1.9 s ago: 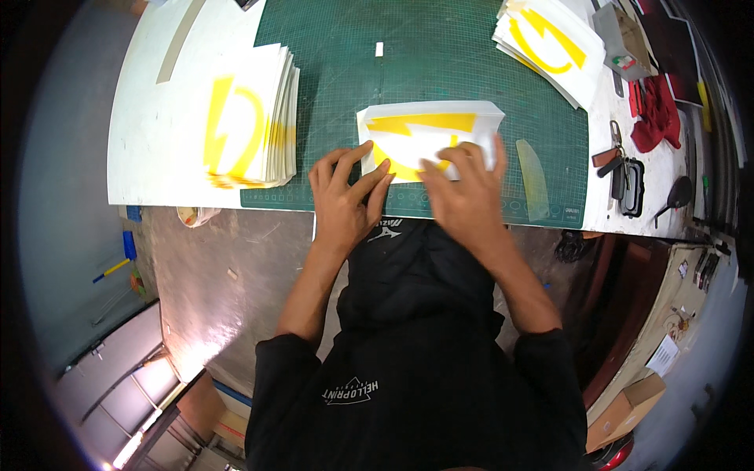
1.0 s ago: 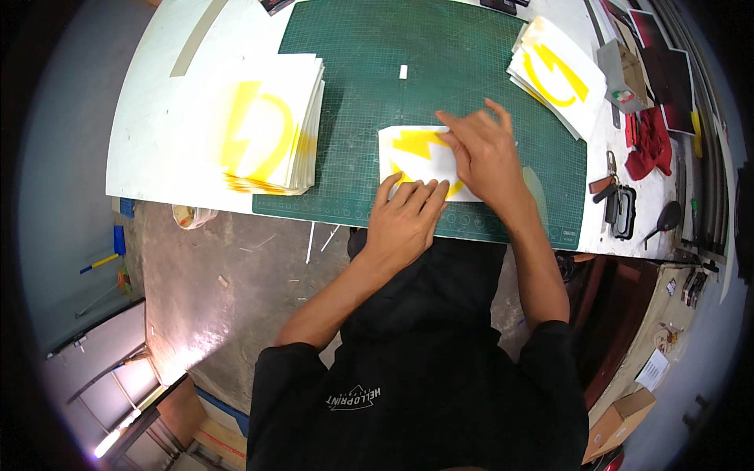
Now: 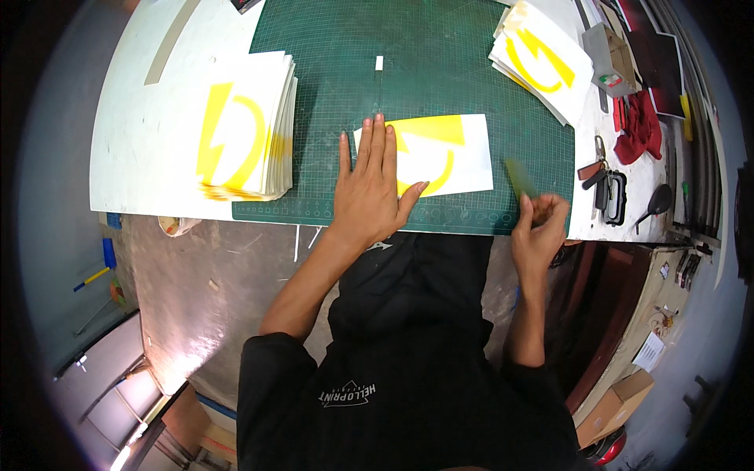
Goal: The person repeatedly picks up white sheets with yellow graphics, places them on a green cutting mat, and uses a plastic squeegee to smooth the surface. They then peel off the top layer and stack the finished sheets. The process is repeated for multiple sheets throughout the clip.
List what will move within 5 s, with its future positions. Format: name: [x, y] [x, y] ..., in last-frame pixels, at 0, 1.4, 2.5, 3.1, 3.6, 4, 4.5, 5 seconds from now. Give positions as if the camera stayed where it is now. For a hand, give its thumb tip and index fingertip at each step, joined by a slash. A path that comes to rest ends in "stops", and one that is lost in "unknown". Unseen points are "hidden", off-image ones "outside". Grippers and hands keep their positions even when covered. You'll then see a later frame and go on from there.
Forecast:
white paper bag with yellow logo: [424, 154] [431, 163] [422, 144] [418, 131] [215, 120] [238, 120] stops
white paper bag with yellow logo: [543, 60] [543, 60] [543, 60] [543, 60] [548, 62] [510, 95] [435, 161] [386, 169]
translucent yellowish plastic squeegee: [521, 188] [404, 201] [452, 189] [561, 201] stops
left hand: [422, 183]/[386, 129] [435, 108]/[444, 119] [421, 202]/[429, 152] [405, 185]/[411, 171] [220, 184]/[222, 172] [325, 194]/[317, 161] [380, 189]/[376, 153] [342, 185]/[343, 168]
right hand: [524, 196]/[540, 184] [417, 203]/[407, 196] [458, 196]/[455, 180] [539, 136]/[551, 121] [550, 104]/[550, 102] [534, 149]/[526, 133] [484, 170]/[508, 147] [436, 146]/[435, 135]

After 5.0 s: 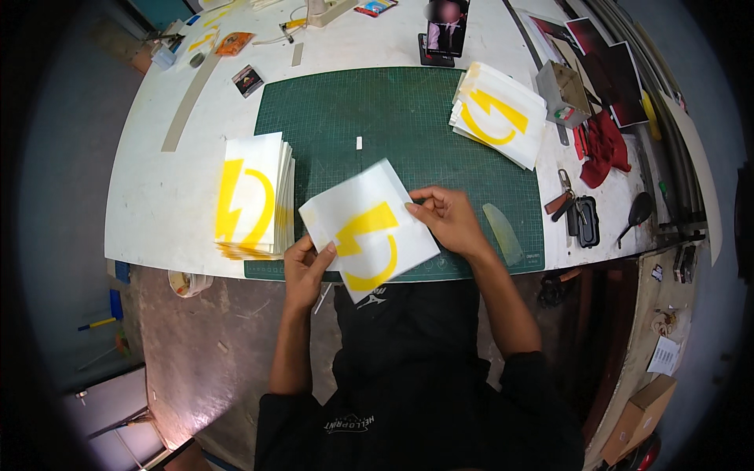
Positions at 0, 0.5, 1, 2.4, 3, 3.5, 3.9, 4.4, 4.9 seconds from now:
white paper bag with yellow logo: [370, 231] [401, 233] [408, 244] [416, 235] [414, 199] stops
left hand: [335, 247]/[335, 233] [356, 244]/[349, 219] [368, 245]/[369, 227] [360, 204]/[385, 204] [389, 229]/[360, 181] [398, 247]/[410, 227] [398, 269]/[403, 244] [381, 274]/[373, 239] [387, 271]/[380, 239]
right hand: [411, 207]/[410, 199] [465, 229]/[465, 228] [460, 232]/[464, 239] [470, 217]/[446, 210] [448, 222]/[453, 205] [453, 226]/[464, 205] [430, 265]/[431, 248] [400, 271]/[397, 247] [402, 271]/[399, 246]

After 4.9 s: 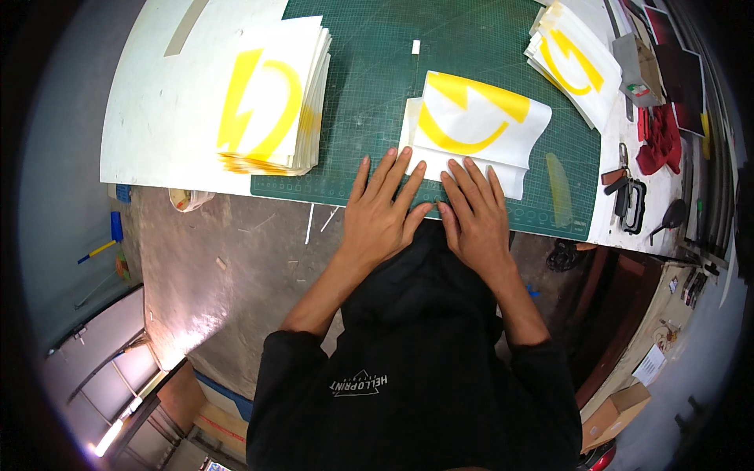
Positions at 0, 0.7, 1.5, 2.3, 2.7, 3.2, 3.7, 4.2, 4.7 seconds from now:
white paper bag with yellow logo: [476, 132] [475, 131] [470, 125] [472, 128] [472, 129] [468, 126] [464, 129] stops
translucent yellowish plastic squeegee: [558, 190] [558, 190] [558, 190] [558, 190] [558, 190] [558, 190] [565, 198] [519, 190] [522, 199]
left hand: [425, 204]/[423, 165] [431, 205]/[428, 167] [438, 207]/[433, 170] [421, 175]/[415, 142] [410, 179]/[434, 80] [408, 183]/[420, 71] [417, 198]/[403, 84] [416, 199]/[407, 80] [422, 198]/[428, 92]
right hand: [441, 206]/[444, 176] [444, 205]/[444, 174] [435, 141]/[441, 95] [429, 133]/[434, 94] [426, 132]/[431, 95] [453, 127]/[468, 82] [561, 211]/[574, 208] [514, 210]/[525, 193] [515, 212]/[530, 195]

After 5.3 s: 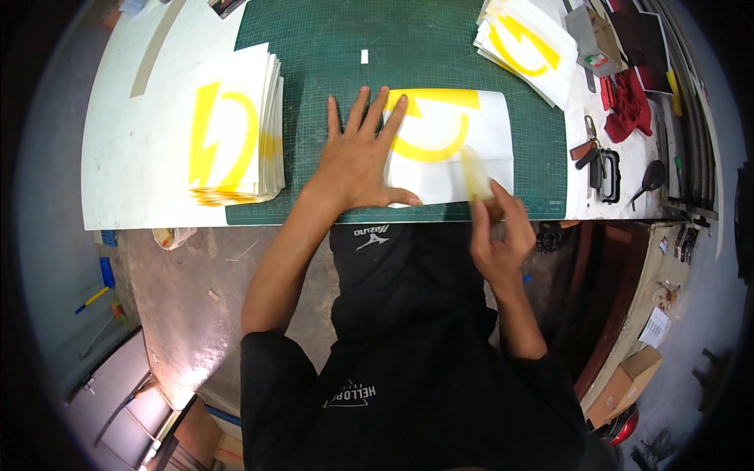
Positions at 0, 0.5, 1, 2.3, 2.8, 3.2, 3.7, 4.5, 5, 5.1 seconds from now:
white paper bag with yellow logo: [447, 146] [445, 146] [442, 145] [433, 140] [429, 142] [432, 144] [429, 143] [429, 143] [429, 144] [428, 150]
white paper bag with yellow logo: [528, 46] [528, 46] [528, 46] [528, 46] [532, 41] [522, 1] [535, 49] [530, 45] [524, 45] [524, 45]
translucent yellowish plastic squeegee: [477, 179] [422, 106] [497, 98] [526, 125] stops
left hand: [414, 207]/[397, 99] [412, 211]/[387, 96] [410, 214]/[390, 100] [402, 177]/[413, 153] [409, 178]/[417, 152] [412, 179]/[417, 156] [423, 317]/[427, 310] [378, 374]/[389, 368] [400, 172]/[416, 151] [394, 181]/[414, 159]
right hand: [477, 205]/[486, 183] [431, 126]/[431, 102] [498, 112]/[506, 92] [462, 180]/[459, 161] [486, 6]/[502, 7] [527, 17]/[528, 24] [536, 65]/[531, 68] [532, 62]/[518, 65] [462, 182]/[461, 160] [460, 182]/[458, 164]

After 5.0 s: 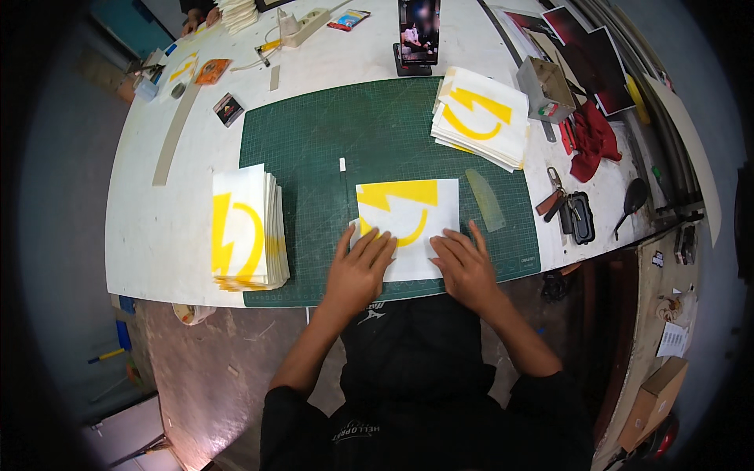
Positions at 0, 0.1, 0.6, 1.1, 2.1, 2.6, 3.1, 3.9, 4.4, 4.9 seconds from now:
left hand: [383, 257]/[394, 238] [380, 265]/[393, 245] [387, 266]/[392, 248] [393, 285]/[391, 257] [392, 286]/[392, 259] [392, 285]/[391, 260] [396, 267]/[399, 251] [359, 263]/[362, 248] [398, 273]/[403, 248] [399, 256]/[377, 210]
right hand: [438, 258]/[432, 240] [437, 258]/[431, 243] [433, 259]/[430, 244] [430, 282]/[431, 258] [431, 280]/[431, 259] [432, 277]/[432, 261] [421, 262]/[414, 246] [464, 258]/[462, 245] [404, 218]/[399, 197] [395, 212]/[396, 193]

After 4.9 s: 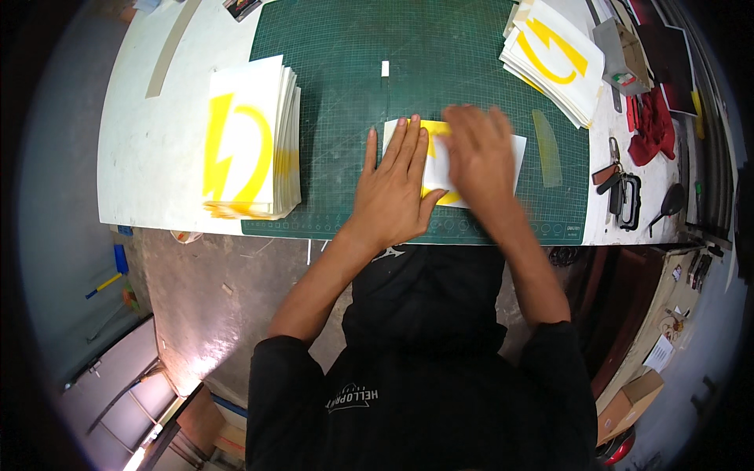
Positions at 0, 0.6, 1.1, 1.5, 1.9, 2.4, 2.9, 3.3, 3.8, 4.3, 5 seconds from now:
white paper bag with yellow logo: [452, 164] [448, 167] [445, 168] [448, 165] [467, 166] [467, 165] [461, 161] [462, 162] [462, 156] [469, 156] [243, 144]
translucent yellowish plastic squeegee: [547, 148] [548, 142] [516, 143] [548, 199] [469, 176] [481, 199] [465, 248] [468, 235] [482, 201] [547, 193] [549, 191]
left hand: [437, 191]/[420, 131] [440, 193]/[411, 140] [440, 194]/[409, 138] [441, 191]/[408, 138] [431, 137]/[446, 118] [449, 167]/[453, 124] [453, 190]/[456, 146] [455, 190]/[461, 152] [451, 229]/[464, 152] [467, 217]/[474, 203] [242, 205]/[240, 198]
right hand: [442, 138]/[447, 115] [548, 153]/[561, 153] [506, 160]/[514, 149] [533, 216]/[545, 203] [475, 186]/[475, 166] [492, 209]/[486, 191] [483, 253]/[476, 243] [489, 239]/[478, 230] [498, 214]/[492, 194] [546, 205]/[556, 187] [551, 153]/[564, 142]

